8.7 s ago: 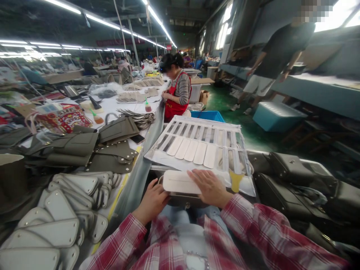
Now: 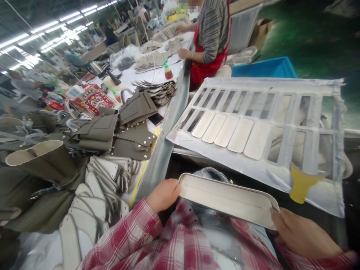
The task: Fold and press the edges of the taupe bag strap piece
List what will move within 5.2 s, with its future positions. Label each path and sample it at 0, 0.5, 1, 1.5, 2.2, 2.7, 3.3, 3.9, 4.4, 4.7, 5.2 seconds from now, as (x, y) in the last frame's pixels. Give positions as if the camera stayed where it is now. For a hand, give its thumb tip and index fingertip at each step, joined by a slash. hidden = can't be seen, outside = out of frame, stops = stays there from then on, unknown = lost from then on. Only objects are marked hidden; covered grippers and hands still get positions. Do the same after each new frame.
taupe handbag body: (225, 212) (223, 214) (224, 214) (225, 214) (226, 216) (225, 216) (225, 216) (226, 218) (224, 217) (217, 207) (214, 209)
oblong cream and taupe panel: (227, 200) (226, 199) (226, 200) (227, 200) (228, 200) (229, 200) (228, 200) (226, 199) (224, 197) (217, 197) (215, 198)
left hand: (179, 184)/(176, 192) (180, 182)/(174, 191) (182, 184)/(174, 192) (181, 182)/(176, 188) (182, 188)/(178, 191) (181, 190)/(175, 194) (181, 190)/(176, 194) (181, 184)/(175, 193) (186, 180)/(176, 186) (186, 185)/(174, 190) (256, 236)/(262, 222)
right hand: (278, 230)/(267, 220) (268, 209)/(272, 225) (277, 220)/(269, 216) unknown

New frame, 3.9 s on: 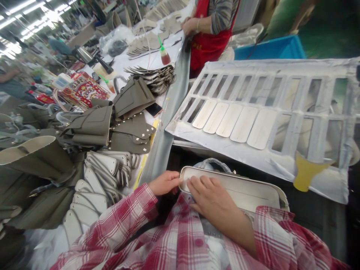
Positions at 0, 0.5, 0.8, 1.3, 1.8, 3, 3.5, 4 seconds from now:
taupe handbag body: (232, 211) (230, 210) (222, 201) (218, 201) (218, 201) hidden hidden (226, 194)
oblong cream and taupe panel: (232, 192) (230, 190) (223, 191) (219, 190) (219, 190) hidden hidden (227, 189)
left hand: (183, 178)/(178, 187) (188, 174)/(178, 180) (188, 178)/(176, 184) (263, 229)/(270, 214) (262, 231)/(268, 211) unknown
right hand: (191, 204)/(190, 186) (192, 201)/(187, 181) (291, 198)/(290, 196) (286, 207)/(291, 220) (286, 202)/(284, 213) unknown

